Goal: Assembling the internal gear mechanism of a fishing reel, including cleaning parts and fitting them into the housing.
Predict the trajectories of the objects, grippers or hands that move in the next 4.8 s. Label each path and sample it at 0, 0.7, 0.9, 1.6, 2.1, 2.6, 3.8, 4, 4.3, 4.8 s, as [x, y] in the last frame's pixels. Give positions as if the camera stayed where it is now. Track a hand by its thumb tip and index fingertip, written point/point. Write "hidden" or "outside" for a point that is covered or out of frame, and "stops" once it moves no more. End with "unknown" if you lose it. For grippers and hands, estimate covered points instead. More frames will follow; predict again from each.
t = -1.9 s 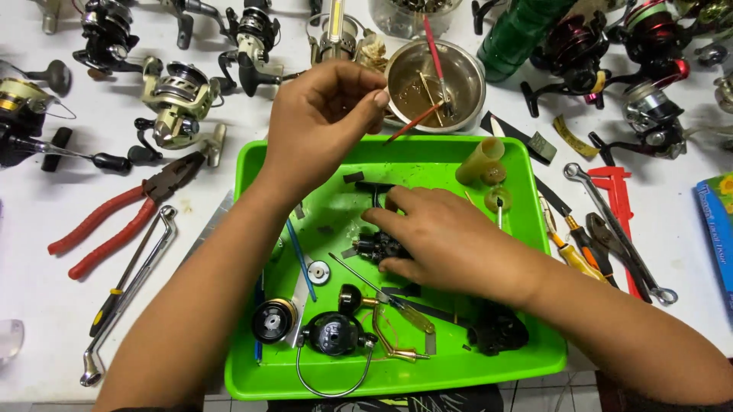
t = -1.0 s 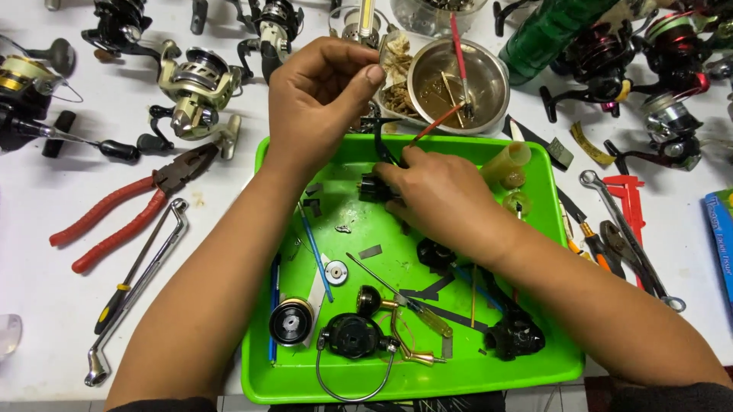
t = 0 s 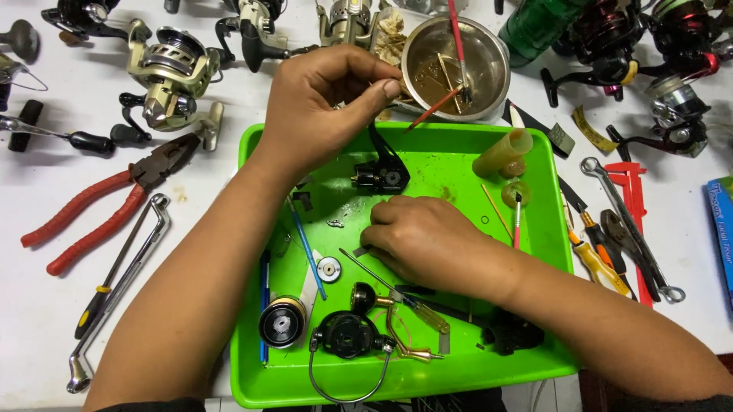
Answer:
small thin metal washer: [402, 81] [397, 68] [397, 68] [396, 73] [390, 72] [390, 74] [462, 100] [472, 119] [462, 113] [459, 121]
small gray sandpaper piece: [362, 250] [386, 243] [362, 271] stops
worn brownish sandpaper scrap: hidden hidden hidden [400, 218] [408, 211] hidden [475, 244] stops
small dark sandpaper strip: hidden hidden hidden hidden hidden [436, 263] [469, 107] hidden hidden hidden
left hand: [397, 88]/[396, 83] [391, 76]/[392, 67] [391, 75]/[392, 67] [392, 74]/[389, 72] [386, 72]/[384, 69] [386, 76]/[384, 73] [462, 103]/[465, 89] [473, 124]/[468, 102] [459, 114]/[457, 102] [450, 126]/[453, 116]
right hand: [374, 249]/[376, 244] [396, 241]/[389, 234] [384, 249]/[367, 237] [404, 222]/[398, 203] [418, 216]/[410, 208] [443, 273]/[446, 265] [471, 106]/[471, 106] [475, 111]/[475, 109] [471, 118]/[471, 107] [467, 123]/[460, 117]

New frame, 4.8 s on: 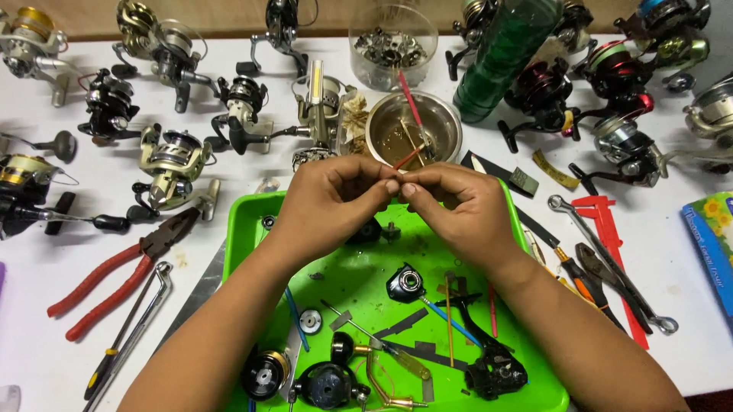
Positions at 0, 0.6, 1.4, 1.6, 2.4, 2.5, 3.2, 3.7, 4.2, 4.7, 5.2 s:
small thin metal washer: [400, 183] [399, 187] [401, 188] [401, 187] [400, 185] [400, 185] [396, 184] [398, 185] [393, 183] [389, 198] [394, 171]
left hand: [392, 188]/[395, 179] [395, 191]/[399, 182] [397, 191]/[399, 184] [396, 189]/[401, 185] [393, 190]/[395, 182] [392, 190]/[395, 185] [390, 184]/[395, 177] [394, 185]/[399, 176] [385, 186]/[391, 176] [386, 206]/[397, 170] [384, 173]/[386, 163]
right hand: [406, 184]/[400, 179] [403, 193]/[403, 188] [405, 194]/[401, 186] [406, 192]/[400, 184] [407, 185]/[395, 179] [406, 186]/[392, 178] [409, 189]/[395, 181] [406, 191]/[394, 180] [406, 189]/[394, 180] [401, 193]/[402, 191] [418, 177]/[416, 177]

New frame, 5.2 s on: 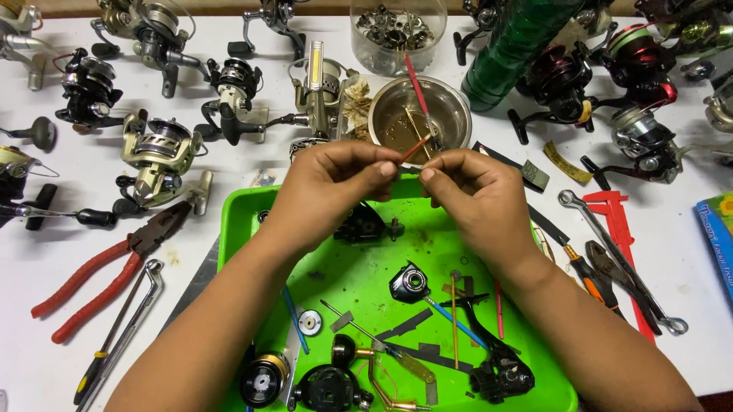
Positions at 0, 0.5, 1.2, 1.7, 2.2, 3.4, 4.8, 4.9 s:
small thin metal washer: [401, 167] [413, 176] [413, 184] stops
left hand: [390, 169]/[392, 158] [408, 176]/[408, 175] [408, 176]/[409, 180] [415, 182]/[411, 188] [411, 180]/[409, 189] [411, 191]/[405, 199] [403, 189]/[406, 188] [403, 188]/[406, 182]
right hand: [426, 173]/[424, 173] [419, 179]/[415, 180] [417, 185]/[413, 198] [422, 188]/[417, 202] [416, 192]/[418, 211] [429, 175]/[422, 188] [422, 179]/[416, 192] [418, 183]/[414, 196]

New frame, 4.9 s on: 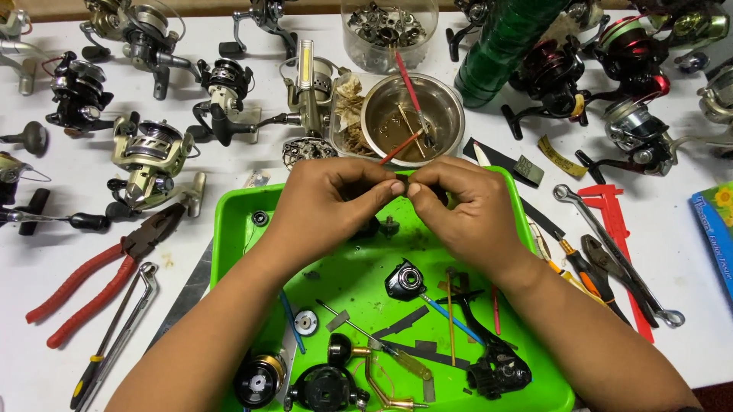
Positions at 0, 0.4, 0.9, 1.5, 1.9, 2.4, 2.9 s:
small dark sandpaper strip: [404, 180] [404, 194] [406, 197] [403, 188] hidden hidden hidden
left hand: [395, 185]/[398, 180] [395, 197]/[397, 185] [395, 193]/[400, 188] [399, 194]/[391, 190] [394, 194]/[388, 191] [397, 189]/[395, 184] [396, 179]/[405, 177]
right hand: [410, 180]/[405, 193] [407, 185]/[403, 199] [411, 186]/[409, 206] [409, 185]/[408, 187] [393, 204]/[397, 181] [402, 194]/[402, 179] [410, 175]/[405, 171]

